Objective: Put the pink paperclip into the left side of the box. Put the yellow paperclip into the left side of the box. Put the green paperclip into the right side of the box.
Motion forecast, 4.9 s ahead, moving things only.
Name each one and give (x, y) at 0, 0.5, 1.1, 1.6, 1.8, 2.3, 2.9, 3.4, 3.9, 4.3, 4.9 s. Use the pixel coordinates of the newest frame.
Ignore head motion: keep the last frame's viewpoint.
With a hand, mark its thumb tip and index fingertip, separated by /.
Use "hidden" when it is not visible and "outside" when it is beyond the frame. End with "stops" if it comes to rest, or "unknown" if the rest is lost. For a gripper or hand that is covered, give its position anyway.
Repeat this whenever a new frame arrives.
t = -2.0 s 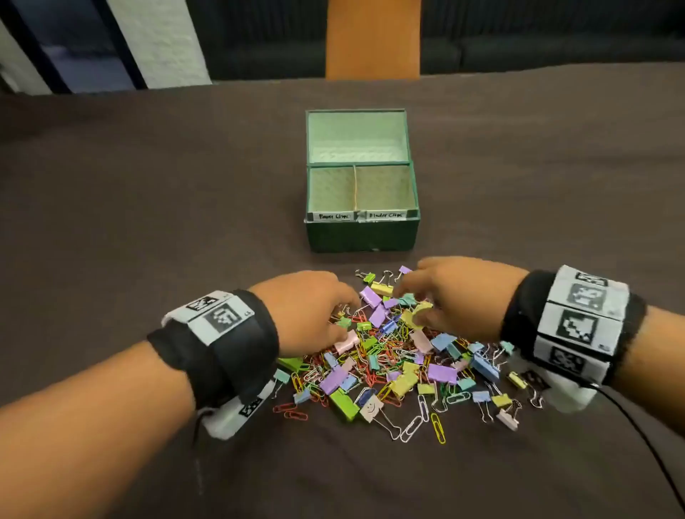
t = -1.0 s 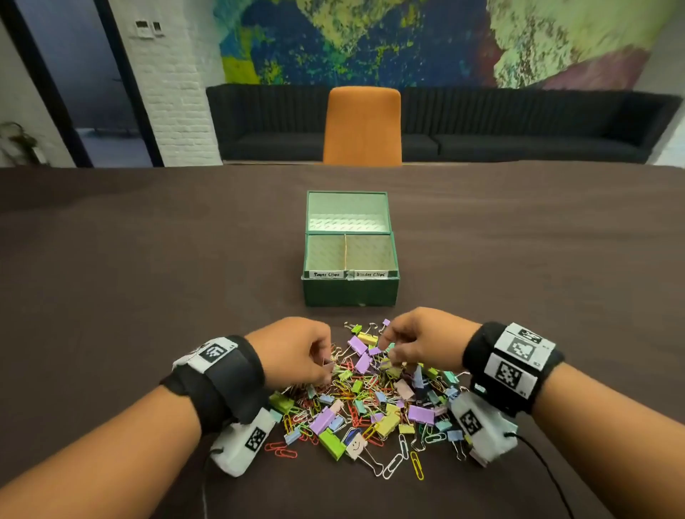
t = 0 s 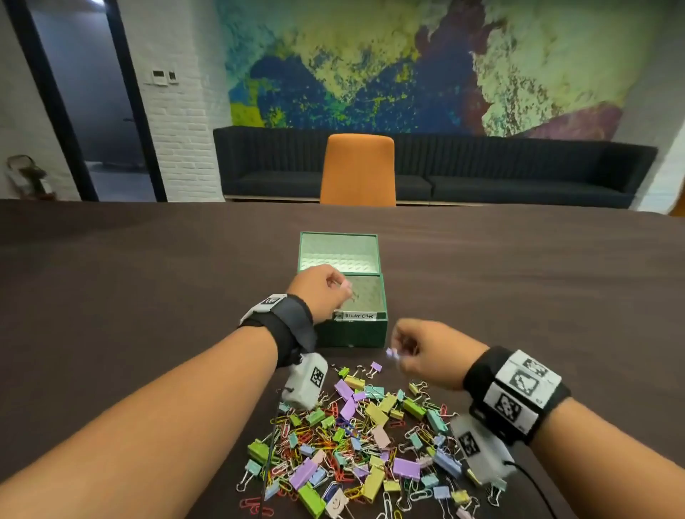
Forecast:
yellow paperclip: hidden (301, 389) (301, 389) (301, 389) (301, 389) (300, 393) (293, 354) hidden hidden hidden hidden
small yellow binder clip: hidden hidden (312, 396) (312, 396) (312, 396) (312, 396) (312, 396) (312, 396) (312, 396) (324, 365) (340, 325)
left hand: (352, 286)/(347, 289) (313, 341)/(311, 338) (284, 378)/(298, 379) (275, 383)/(284, 382) (276, 377)/(292, 369) (298, 397)/(300, 388) (282, 357)/(291, 355) (299, 297)/(310, 295) (291, 372)/(294, 360) (283, 434)/(281, 412) (282, 412)/(271, 410)
right hand: (395, 357)/(396, 355) (362, 297)/(361, 286) (322, 393)/(311, 393) (330, 397)/(322, 388) (326, 391)/(326, 390) (318, 404)/(313, 390) (316, 387)/(317, 385) (332, 293)/(320, 291) (345, 386)/(342, 379) (350, 416)/(338, 408) (347, 390)/(352, 398)

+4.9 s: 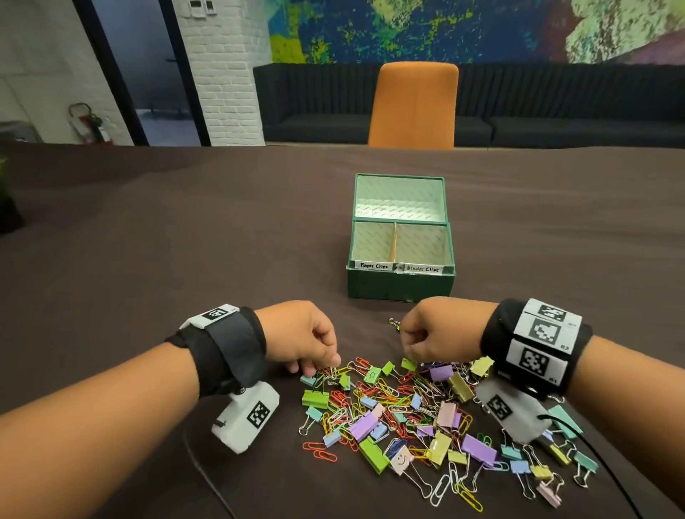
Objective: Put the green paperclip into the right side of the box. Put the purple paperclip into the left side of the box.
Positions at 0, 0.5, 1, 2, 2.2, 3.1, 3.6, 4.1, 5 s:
small yellow binder clip: (418, 278) (431, 245) (431, 252) hidden hidden hidden hidden hidden hidden
white paperclip: hidden hidden hidden hidden hidden (342, 366) (349, 334) hidden hidden
left hand: (341, 363)/(330, 361) (353, 398)/(348, 378) (342, 360)/(330, 354) (339, 361)/(341, 347) (328, 340)/(325, 338) (346, 370)/(339, 361) (346, 330)/(339, 336) (379, 244)/(375, 253) (353, 342)/(355, 347)
right hand: (412, 348)/(417, 356) (431, 246)/(433, 244) (427, 249)/(422, 247) (397, 355)/(385, 351) (370, 380)/(376, 361) (375, 365)/(367, 372) (386, 236)/(373, 240) (411, 277)/(402, 275) (413, 320)/(411, 328)

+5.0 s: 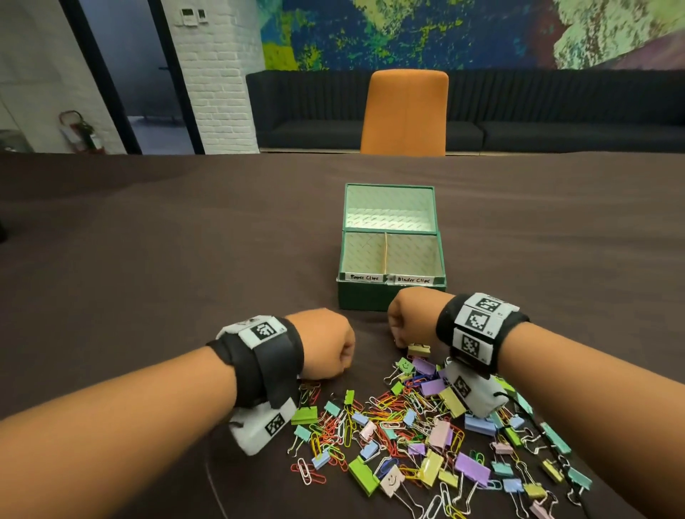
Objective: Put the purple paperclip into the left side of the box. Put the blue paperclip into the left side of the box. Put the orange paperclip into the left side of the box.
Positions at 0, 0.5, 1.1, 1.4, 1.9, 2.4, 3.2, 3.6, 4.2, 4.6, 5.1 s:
small teal binder clip: (296, 372) (296, 372) (290, 382) hidden hidden hidden (259, 378) (252, 372) stops
white paperclip: hidden hidden hidden hidden (348, 272) (362, 268) hidden hidden hidden hidden hidden
left hand: (343, 358)/(344, 363) (344, 284)/(342, 285) (282, 382)/(285, 374) (278, 373)/(275, 374) (290, 373)/(306, 364) (291, 373)/(292, 358) (265, 366)/(267, 358) (241, 356)/(253, 355) (320, 436)/(319, 423) (321, 430)/(317, 426) (321, 334)/(313, 337)
right hand: (403, 334)/(402, 342) (365, 252)/(364, 240) (315, 395)/(298, 375) (313, 399)/(301, 398) (354, 285)/(342, 285) (350, 275)/(346, 277) (327, 394)/(325, 399) (327, 388)/(329, 392) (342, 442)/(341, 420) (338, 439)/(342, 434) (356, 295)/(358, 303)

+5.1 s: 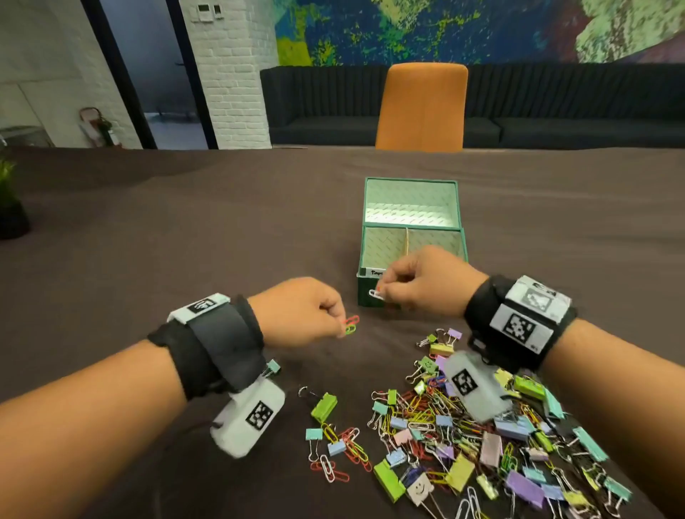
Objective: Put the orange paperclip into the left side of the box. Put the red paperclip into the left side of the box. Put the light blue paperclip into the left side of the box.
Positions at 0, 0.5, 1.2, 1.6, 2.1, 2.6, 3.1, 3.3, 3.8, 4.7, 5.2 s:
small teal binder clip: (273, 366) (273, 366) (273, 366) (278, 371) (310, 337) hidden hidden hidden hidden hidden hidden
small green binder clip: (431, 338) (431, 338) (431, 338) (436, 297) (442, 245) hidden hidden hidden hidden hidden hidden
left hand: (344, 329)/(337, 332) (365, 243)/(363, 255) (306, 328)/(324, 313) (283, 379)/(295, 362) (316, 343)/(322, 341) (430, 243)/(417, 248) (419, 310)/(421, 305) (380, 411)/(377, 393) (349, 391)/(369, 398) (407, 403)/(401, 396) (406, 389)/(403, 394)
right hand: (381, 290)/(383, 299) (392, 256)/(389, 254) (441, 337)/(418, 329) (431, 351)/(422, 349) (437, 251)/(434, 239) (483, 302)/(481, 299) (463, 343)/(441, 330) (442, 361)/(440, 359) (428, 405)/(406, 393) (431, 419)/(426, 391) (445, 387)/(428, 387)

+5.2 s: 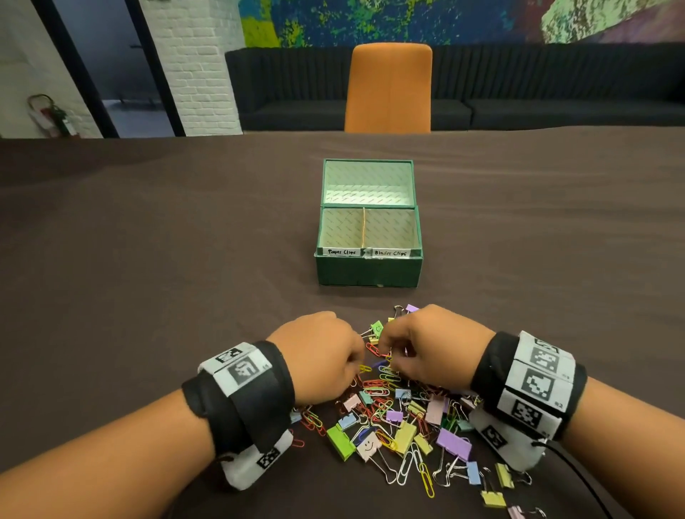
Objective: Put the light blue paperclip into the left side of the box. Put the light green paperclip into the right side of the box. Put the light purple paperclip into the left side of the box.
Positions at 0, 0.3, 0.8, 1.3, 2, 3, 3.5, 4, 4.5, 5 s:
large yellow paperclip: (364, 368) (343, 320) (339, 233) hidden hidden hidden hidden hidden hidden hidden
blue paperclip: hidden (381, 363) (381, 363) (381, 363) (374, 367) (346, 230) hidden hidden hidden hidden
left hand: (358, 358)/(357, 364) (348, 311)/(344, 314) (328, 225)/(330, 237) (350, 305)/(356, 300) (362, 383)/(368, 370) (346, 296)/(344, 300) (343, 237)/(341, 225) (373, 382)/(365, 369) (375, 378)/(372, 379) (357, 317)/(355, 320)
right hand: (395, 354)/(380, 355) (391, 308)/(386, 302) (353, 226)/(345, 226) (393, 336)/(391, 335) (380, 395)/(383, 377) (353, 227)/(350, 226) (403, 365)/(380, 357) (396, 365)/(392, 368) (390, 385)/(382, 366) (400, 361)/(398, 365)

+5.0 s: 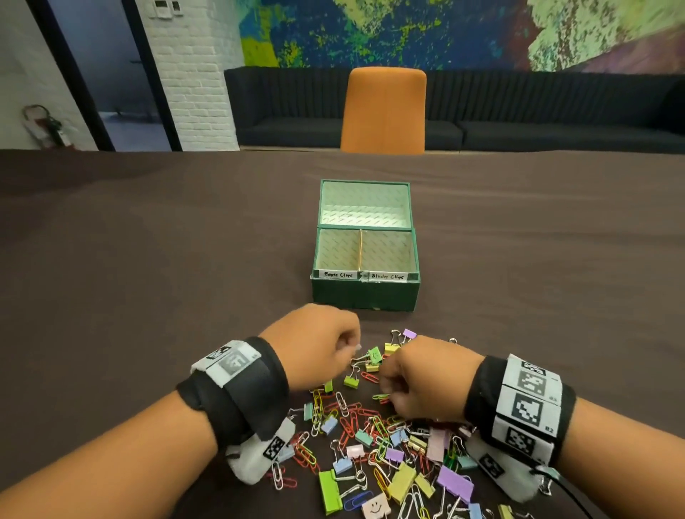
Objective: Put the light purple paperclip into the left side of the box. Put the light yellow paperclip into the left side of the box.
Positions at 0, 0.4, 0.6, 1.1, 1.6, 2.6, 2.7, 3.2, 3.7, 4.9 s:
small green binder clip: (351, 382) (351, 382) (351, 382) (351, 382) (354, 382) (406, 247) (397, 248) hidden hidden hidden
left hand: (354, 345)/(352, 348) (339, 249)/(341, 255) (326, 247)/(334, 251) (335, 378)/(332, 361) (338, 388)/(334, 373) (326, 346)/(327, 342) (303, 380)/(306, 373) (307, 417)/(304, 413) (315, 424)/(324, 400) (332, 242)/(331, 246)
right hand: (398, 392)/(396, 397) (351, 243)/(351, 249) (345, 251)/(346, 253) (402, 344)/(390, 336) (358, 396)/(337, 376) (403, 254)/(409, 250) (395, 257)/(400, 251) (338, 407)/(317, 379) (341, 417)/(330, 416) (347, 247)/(352, 239)

